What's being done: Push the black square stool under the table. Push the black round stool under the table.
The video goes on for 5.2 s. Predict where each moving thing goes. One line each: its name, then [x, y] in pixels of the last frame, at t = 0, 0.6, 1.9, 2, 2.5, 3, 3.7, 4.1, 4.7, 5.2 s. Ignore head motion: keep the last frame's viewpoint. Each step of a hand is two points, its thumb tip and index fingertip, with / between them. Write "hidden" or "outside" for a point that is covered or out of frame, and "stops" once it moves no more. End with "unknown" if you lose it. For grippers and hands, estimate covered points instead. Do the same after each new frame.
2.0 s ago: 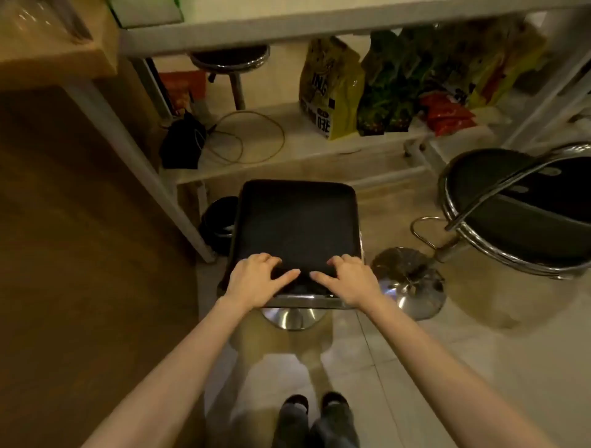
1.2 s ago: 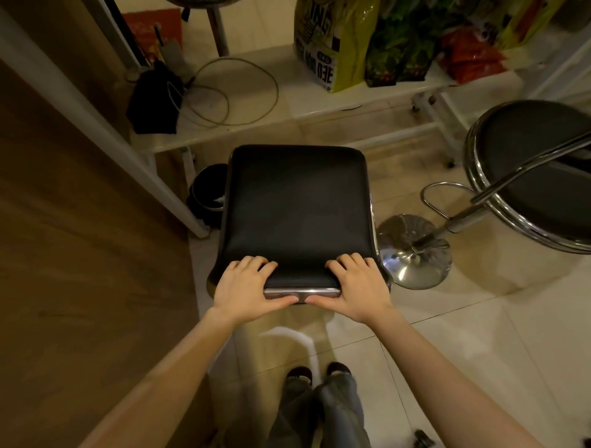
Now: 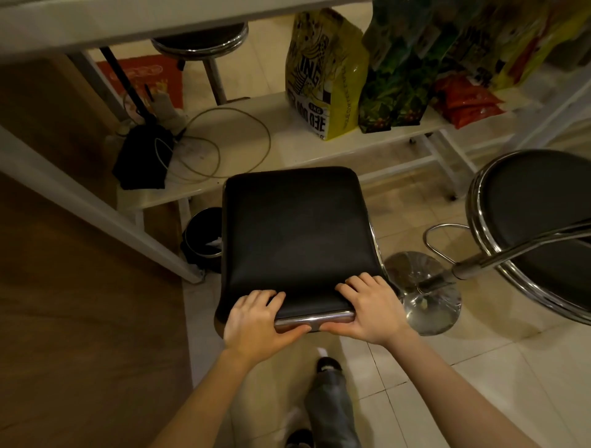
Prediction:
black square stool: [298, 242] [303, 235] [286, 221] stops
black round stool with chrome backrest: [540, 231] [540, 231] [540, 231] [540, 231] [511, 234] [477, 229] [461, 221] [457, 205] [441, 183] [435, 172]
left hand: [305, 317]/[280, 303] [339, 301]/[306, 300] outside outside outside outside outside outside outside outside
right hand: [320, 318]/[340, 290] [350, 300]/[358, 273] outside outside outside outside outside outside outside outside

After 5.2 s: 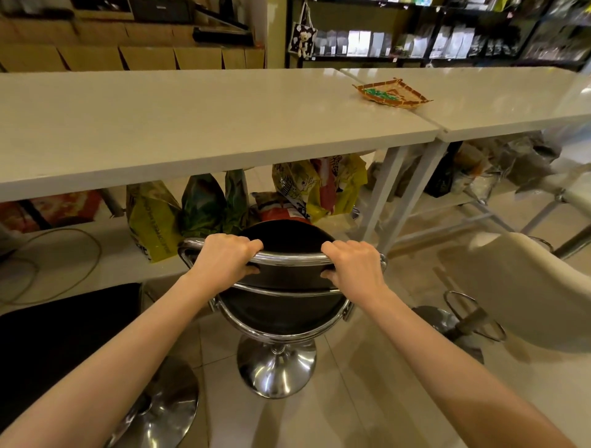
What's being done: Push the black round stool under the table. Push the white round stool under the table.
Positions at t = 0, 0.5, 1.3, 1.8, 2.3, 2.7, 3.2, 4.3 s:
black round stool with chrome backrest: [283, 285] [284, 283] [279, 283] [276, 280] [259, 270] stops
white round stool with low back: [526, 288] [526, 288] [526, 288] [526, 288] [526, 288] [526, 288] [526, 288] [550, 283]
left hand: [249, 275]/[247, 256] [254, 276]/[252, 257] [297, 288]/[295, 267] [324, 274]/[307, 230] [469, 279]/[473, 209] outside outside [552, 295]/[569, 277]
right hand: [326, 284]/[330, 258] [333, 277]/[339, 254] [364, 264]/[363, 239] [366, 262]/[352, 213] [485, 279]/[504, 217] outside outside outside

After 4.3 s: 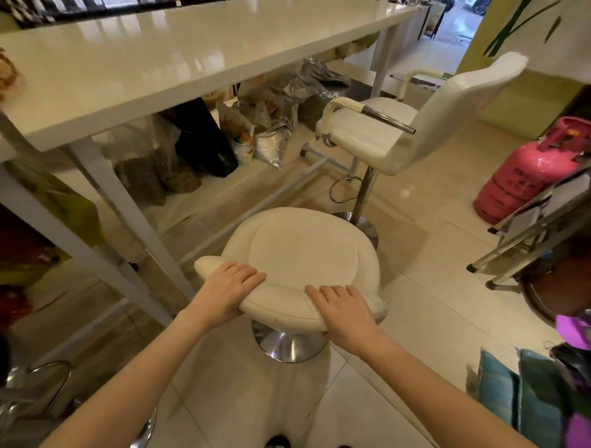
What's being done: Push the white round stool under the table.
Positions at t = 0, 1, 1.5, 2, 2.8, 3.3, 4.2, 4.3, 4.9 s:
white round stool with low back: [297, 263] [295, 251] [275, 230] [261, 216] [268, 217] [279, 216] stops
left hand: [245, 313]/[260, 282] [237, 296]/[252, 278] [214, 269]/[229, 249] [193, 246]/[211, 225] [230, 252]/[241, 230] [278, 252]/[280, 228] [304, 247]/[304, 225] [309, 247]/[306, 224] [360, 141]/[324, 122]
right hand: [331, 334]/[312, 290] [331, 291]/[314, 282] [300, 257]/[286, 249] [282, 251]/[267, 233] [308, 238]/[292, 223] [339, 222]/[317, 208] [353, 207]/[330, 196] [354, 211]/[330, 195] [370, 149]/[356, 119]

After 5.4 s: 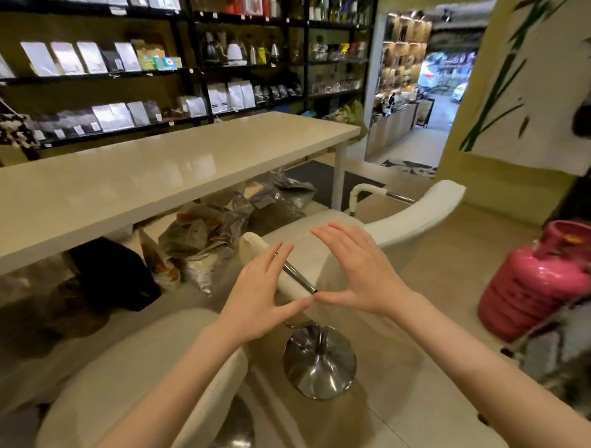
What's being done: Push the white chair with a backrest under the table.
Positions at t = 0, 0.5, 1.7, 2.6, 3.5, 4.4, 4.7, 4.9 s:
white chair with backrest and armrests: [356, 242] [356, 242] [354, 247] [355, 236] [370, 219] [412, 202] [461, 181] [461, 181]
left hand: [316, 298]/[294, 240] [462, 248]/[421, 198] [400, 261]/[376, 220] [378, 253]/[357, 223] [373, 236]/[354, 209] [382, 240]/[361, 212] [419, 203]/[382, 166] [458, 169]/[420, 142]
right hand: [310, 294]/[312, 229] [459, 257]/[459, 193] [435, 237]/[409, 199] [407, 232]/[391, 204] [401, 223]/[384, 195] [405, 221]/[383, 188] [427, 206]/[413, 162] [446, 175]/[439, 141]

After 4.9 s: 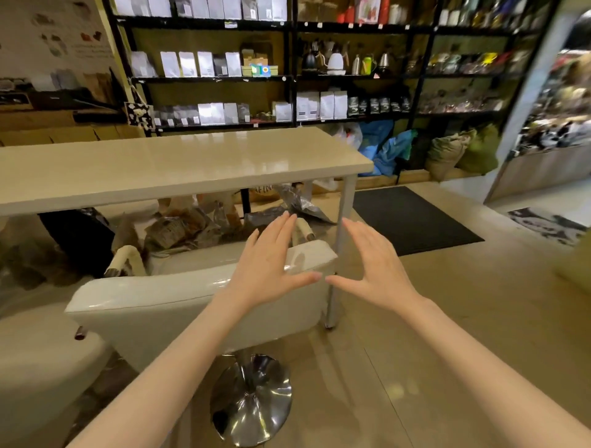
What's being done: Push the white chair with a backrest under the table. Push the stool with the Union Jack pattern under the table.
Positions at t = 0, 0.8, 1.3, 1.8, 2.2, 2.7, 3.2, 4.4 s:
Union Jack stool: hidden hidden hidden [265, 141] [265, 141] [265, 141] [265, 141] [246, 157]
left hand: [326, 274]/[296, 210] [432, 131]/[412, 106] [426, 119]/[406, 105] [388, 113]/[375, 102] [354, 105]/[345, 97] [315, 105]/[305, 99] [274, 116]/[263, 111] [251, 141]/[248, 144]
right hand: [323, 275]/[341, 214] [444, 151]/[464, 122] [428, 128]/[436, 107] [393, 117]/[395, 105] [363, 110]/[363, 99] [320, 106]/[316, 97] [276, 115]/[268, 107] [246, 142]/[242, 143]

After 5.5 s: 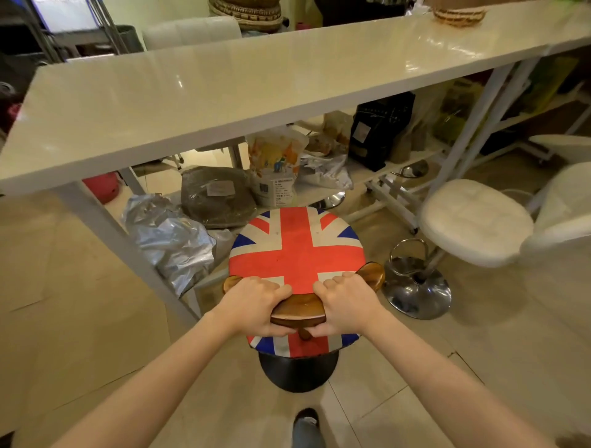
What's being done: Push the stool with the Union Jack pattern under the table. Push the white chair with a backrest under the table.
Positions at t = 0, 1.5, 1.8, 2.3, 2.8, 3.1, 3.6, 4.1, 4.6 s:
Union Jack stool: [296, 268] [286, 226] [283, 228] [281, 231] [279, 226] [271, 225] [271, 225] [271, 225] hidden
left hand: [299, 326]/[283, 302] [305, 234]/[291, 221] [321, 231]/[305, 219] [323, 230]/[305, 218] [335, 228]/[311, 199] [398, 183]/[375, 145] [587, 183]/[557, 137] outside outside
right hand: [302, 329]/[322, 295] [306, 233]/[309, 211] [322, 230]/[323, 210] [323, 228]/[322, 209] [331, 233]/[316, 186] [379, 197]/[379, 147] [570, 200]/outside outside outside

